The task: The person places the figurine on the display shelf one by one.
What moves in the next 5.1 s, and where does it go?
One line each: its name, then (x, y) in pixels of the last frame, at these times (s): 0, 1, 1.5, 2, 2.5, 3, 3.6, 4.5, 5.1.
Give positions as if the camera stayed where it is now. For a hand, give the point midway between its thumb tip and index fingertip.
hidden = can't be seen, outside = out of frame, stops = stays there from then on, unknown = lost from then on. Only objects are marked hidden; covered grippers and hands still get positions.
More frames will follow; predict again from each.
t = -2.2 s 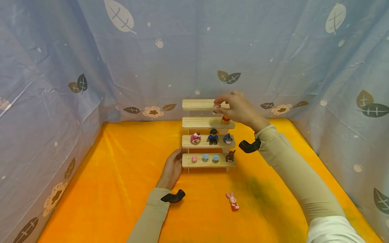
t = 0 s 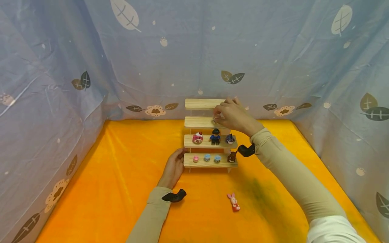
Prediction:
right hand: (216, 119) (214, 116) (226, 135) (238, 154) (237, 171) (235, 185) (232, 194) (235, 205) (239, 204)

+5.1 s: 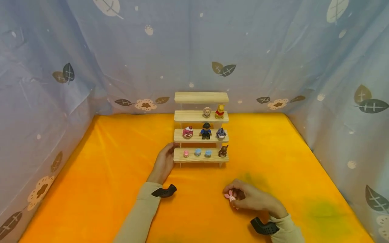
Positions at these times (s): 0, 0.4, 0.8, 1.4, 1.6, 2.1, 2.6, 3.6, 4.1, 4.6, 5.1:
pink Piglet figurine: (232, 197) (229, 198) (225, 203) (217, 191) (216, 184) (215, 165) (214, 151) (207, 116) (201, 104) (196, 99) (193, 99)
right hand: (229, 200) (228, 195) (224, 202) (216, 189) (215, 182) (214, 165) (213, 149) (205, 113) (199, 101) (193, 95) (193, 98)

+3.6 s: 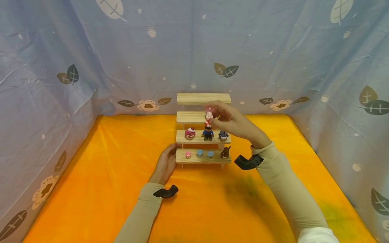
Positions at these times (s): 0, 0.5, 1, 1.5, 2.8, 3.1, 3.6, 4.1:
pink Piglet figurine: (209, 117) (203, 105) (198, 100) (196, 100) (191, 110) stops
right hand: (208, 114) (201, 102) (196, 96) (196, 98) (191, 110) (192, 110) (192, 111) (196, 107)

